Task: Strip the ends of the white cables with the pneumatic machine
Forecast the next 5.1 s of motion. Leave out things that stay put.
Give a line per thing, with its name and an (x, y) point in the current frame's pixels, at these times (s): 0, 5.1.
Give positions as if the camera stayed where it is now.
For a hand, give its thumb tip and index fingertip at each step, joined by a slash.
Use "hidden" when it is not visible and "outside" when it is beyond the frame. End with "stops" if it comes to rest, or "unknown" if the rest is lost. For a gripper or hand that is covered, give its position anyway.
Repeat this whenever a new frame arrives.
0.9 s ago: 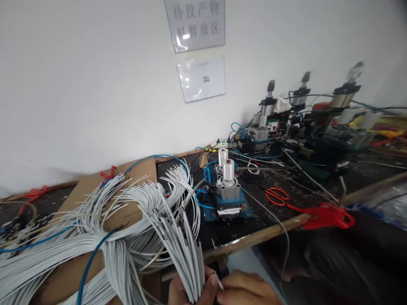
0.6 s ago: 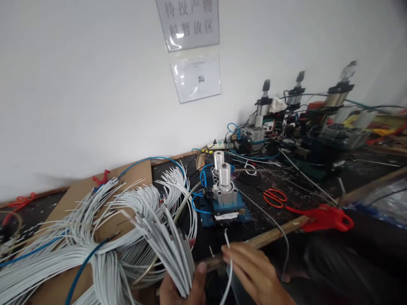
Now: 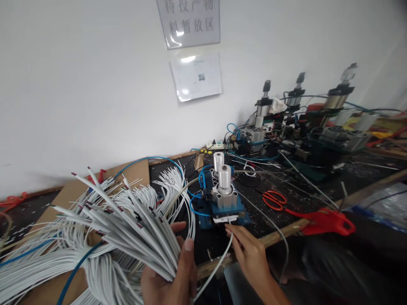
bundle of white cables: (143, 239) (183, 282)
left hand: (193, 241)/(183, 225) (210, 296)/(209, 297)

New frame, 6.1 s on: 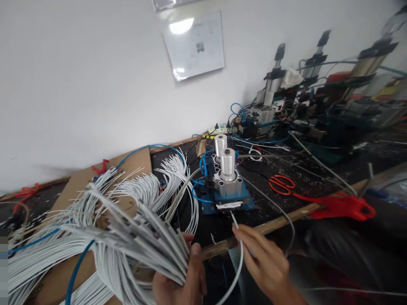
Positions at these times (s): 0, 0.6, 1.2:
bundle of white cables: (153, 242) (156, 232) (157, 231)
single white cable: (241, 252) (235, 244) (232, 242)
left hand: (200, 245)/(193, 236) (197, 230)/(191, 223) (201, 233)/(194, 227)
right hand: (246, 243)/(232, 232) (243, 224)/(230, 214) (241, 221)/(230, 212)

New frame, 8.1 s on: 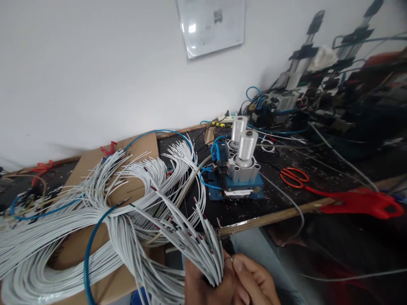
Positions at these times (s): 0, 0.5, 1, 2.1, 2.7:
bundle of white cables: (200, 247) (197, 228) (194, 210) (186, 195) (187, 198)

